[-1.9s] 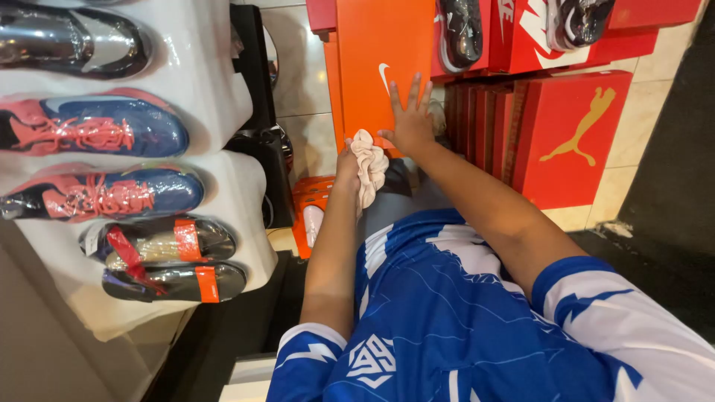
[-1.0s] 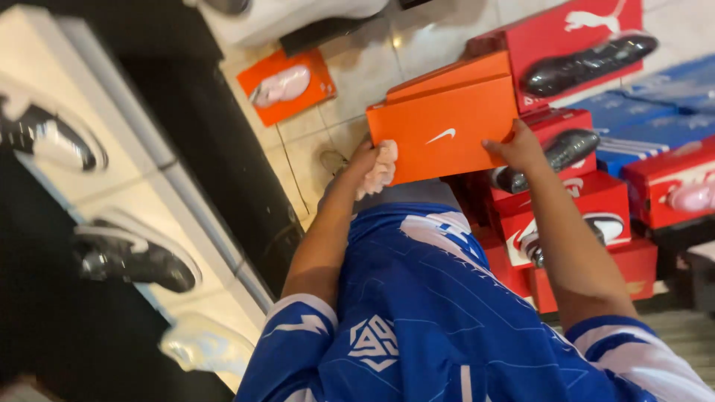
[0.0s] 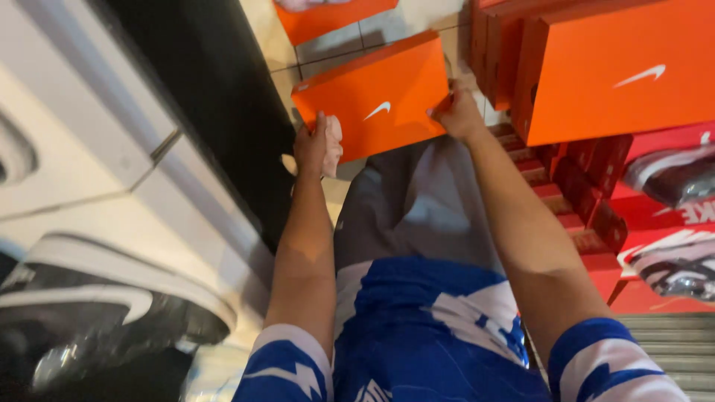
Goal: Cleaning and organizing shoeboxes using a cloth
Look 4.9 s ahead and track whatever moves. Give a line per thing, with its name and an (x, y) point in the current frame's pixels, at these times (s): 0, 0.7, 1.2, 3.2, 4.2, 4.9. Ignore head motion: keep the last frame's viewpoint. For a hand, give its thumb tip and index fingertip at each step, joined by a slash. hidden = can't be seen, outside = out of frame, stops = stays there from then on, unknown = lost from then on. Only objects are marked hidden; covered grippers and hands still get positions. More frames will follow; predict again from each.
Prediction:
pale pink cloth: (331, 145) (324, 106) (327, 86) (395, 114) (560, 22) (456, 69)
orange Nike shoebox: (374, 100) (365, 62) (370, 56) (360, 81) stops
orange Nike shoebox: (626, 73) (626, 73) (626, 73) (626, 73) (554, 94) (566, 92)
left hand: (323, 111)/(319, 122) (320, 74)/(313, 83) (321, 58)/(317, 55) (379, 101)/(385, 98) (466, 108)/(430, 77) (467, 110)/(433, 75)
right hand: (433, 114)/(440, 89) (415, 77)/(426, 58) (417, 70)/(425, 45) (392, 126)/(400, 93) (557, 28)/outside (462, 79)/(475, 66)

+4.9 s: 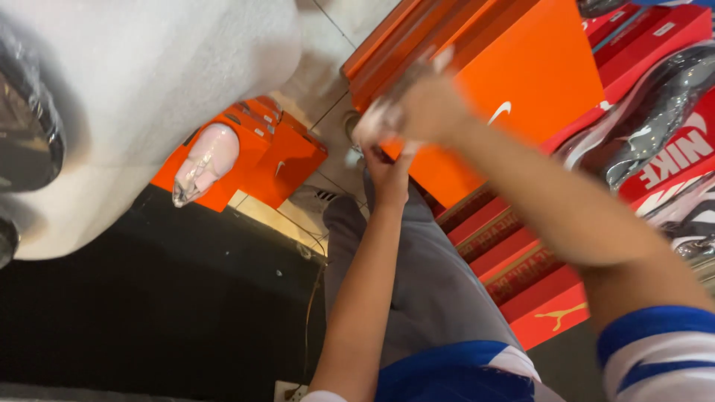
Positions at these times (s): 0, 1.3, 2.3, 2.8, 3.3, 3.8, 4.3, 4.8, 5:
pale pink cloth: (385, 112) (549, 44) (590, 87) (444, 191) (447, 158) (451, 117) (374, 147) (386, 171) (355, 169)
orange Nike shoebox: (497, 106) (507, 109) (510, 88) (506, 96) (473, 105) (496, 76) (475, 88) (444, 87) (464, 99)
left hand: (414, 148)/(371, 122) (402, 143)/(375, 124) (401, 118)/(370, 103) (404, 123)/(358, 98) (406, 128)/(366, 96) (380, 137)/(364, 96) (358, 142)/(357, 126) (343, 157)/(364, 136) (325, 160)/(339, 130)
right hand: (393, 120)/(408, 104) (531, 75)/(558, 32) (541, 97)/(553, 82) (459, 188)/(465, 173) unknown

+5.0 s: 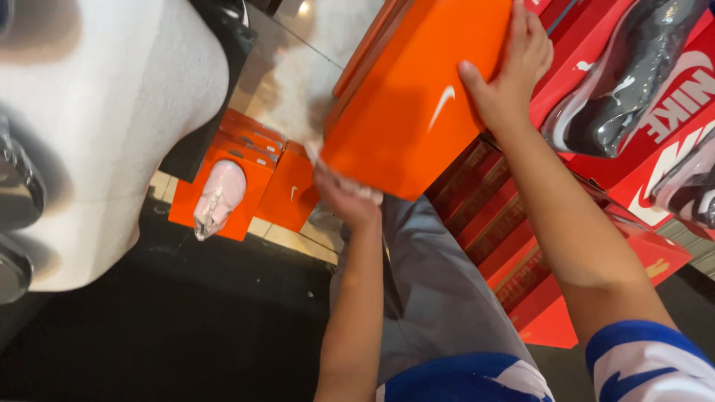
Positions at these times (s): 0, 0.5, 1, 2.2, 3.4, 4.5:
pale pink cloth: (346, 182) (557, 211) (521, 131) (610, 176) (519, 230) (397, 216)
orange Nike shoebox: (430, 100) (521, 148) (528, 146) (513, 148) (487, 143) (450, 116)
white tissue paper sheet: hidden (561, 134) (517, 102) (452, 87) (452, 87) hidden
left hand: (317, 176)/(328, 147) (546, 254)/(563, 204) (510, 160)/(537, 116) (594, 191)/(620, 155) (513, 251)/(534, 221) (390, 198)/(382, 175)
right hand: (465, 61)/(518, 5) (654, 222)/(634, 189) (654, 211)/(627, 188) (638, 225)/(607, 202) (613, 204)/(601, 168) (500, 79)/(523, 23)

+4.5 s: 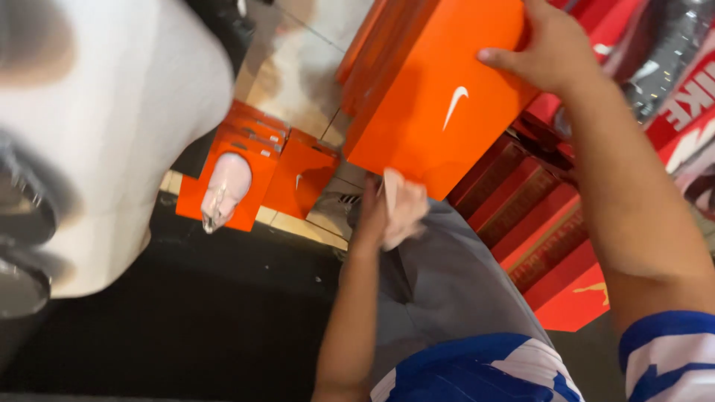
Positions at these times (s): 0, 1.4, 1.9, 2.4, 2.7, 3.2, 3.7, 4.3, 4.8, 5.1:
pale pink cloth: (402, 208) (265, 222) (268, 217) (270, 214) (271, 213) (280, 200) (403, 78) (380, 57) (389, 47) (356, 92)
orange Nike shoebox: (445, 103) (270, 179) (274, 177) (277, 173) (279, 174) (291, 209) stops
orange Nike shoebox: (363, 67) (363, 67) (363, 67) (363, 67) (363, 67) (363, 67) (362, 125) (380, 141) (370, 144) (378, 130)
left hand: (393, 190)/(385, 168) (244, 205)/(256, 210) (247, 198)/(255, 201) (248, 197)/(257, 201) (250, 195)/(259, 200) (277, 186)/(274, 191) (350, 137)/(317, 135) (354, 168)/(338, 163) stops
right hand: (493, 61)/outside (296, 162)/(292, 137) (298, 162)/(298, 138) (302, 161)/(299, 136) (303, 160)/(300, 135) (289, 186)/(282, 176) (383, 105)/(394, 70) (360, 90)/(356, 68) (357, 96)/(376, 80) (334, 118)/(335, 114)

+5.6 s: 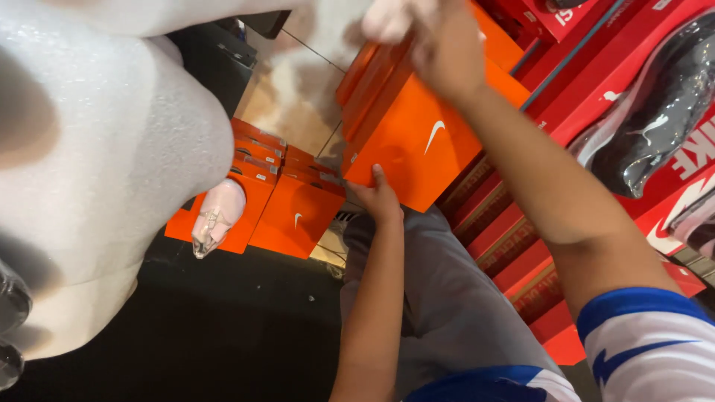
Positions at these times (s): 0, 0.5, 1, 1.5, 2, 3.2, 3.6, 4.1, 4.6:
pale pink cloth: (397, 17) (482, 38) (467, 43) (414, 182) (406, 194) (369, 191) (308, 142) (400, 169) (502, 104)
orange Nike shoebox: (433, 134) (436, 127) (402, 115) (404, 103) (402, 103) (428, 93) (455, 92) (459, 95) (461, 105)
left hand: (376, 170)/(354, 166) (374, 169)/(352, 165) (342, 168)/(329, 165) (347, 145)/(315, 154) (349, 141)/(320, 150) (382, 168)/(332, 147) (309, 156)/(295, 142) (417, 136)/(415, 108) (496, 148)/(499, 108)
right hand: (419, 42)/(408, 12) (491, 59)/(488, 62) (483, 52)/(474, 49) (424, 164)/(416, 158) (409, 173)/(400, 167) (376, 178)/(366, 180) (451, 149)/(487, 107) (519, 142)/(533, 100) (549, 160)/(556, 123)

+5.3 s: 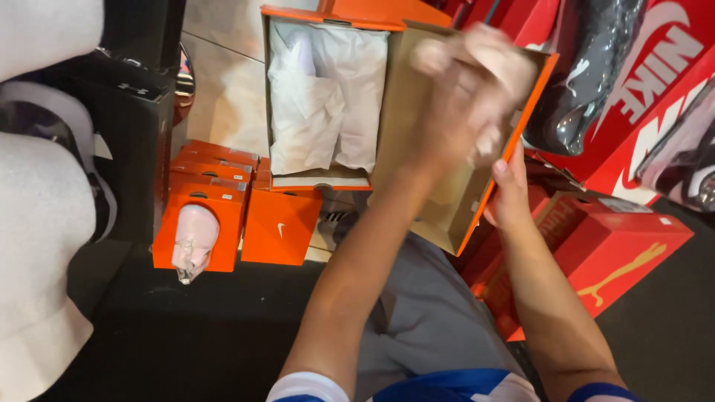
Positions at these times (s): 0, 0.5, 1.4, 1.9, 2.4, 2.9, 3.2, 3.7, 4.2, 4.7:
pale pink cloth: (486, 78) (469, 111) (339, 225) (340, 237) (263, 303) (230, 279) (230, 274) (226, 271) (226, 273) (288, 230)
orange Nike shoebox: (397, 123) (419, 118) (367, 112) (371, 162) (278, 250) (239, 225) (237, 221) (235, 220) (236, 218) (253, 234)
left hand: (486, 113)/(477, 73) (457, 132)/(461, 114) (325, 214)/(325, 202) (319, 213)/(326, 211) (248, 277)/(258, 275) (205, 254)/(222, 258) (203, 250)/(221, 255) (201, 248)/(217, 252) (201, 248)/(211, 250) (280, 241)/(282, 232)
right hand: (498, 166)/(502, 122) (528, 160)/(531, 118) (405, 66)/(422, 23) (407, 138)/(417, 96) (301, 246)/(308, 213) (251, 218)/(257, 190) (248, 211)/(255, 184) (249, 209)/(255, 181) (248, 208)/(257, 179) (289, 250)/(290, 206)

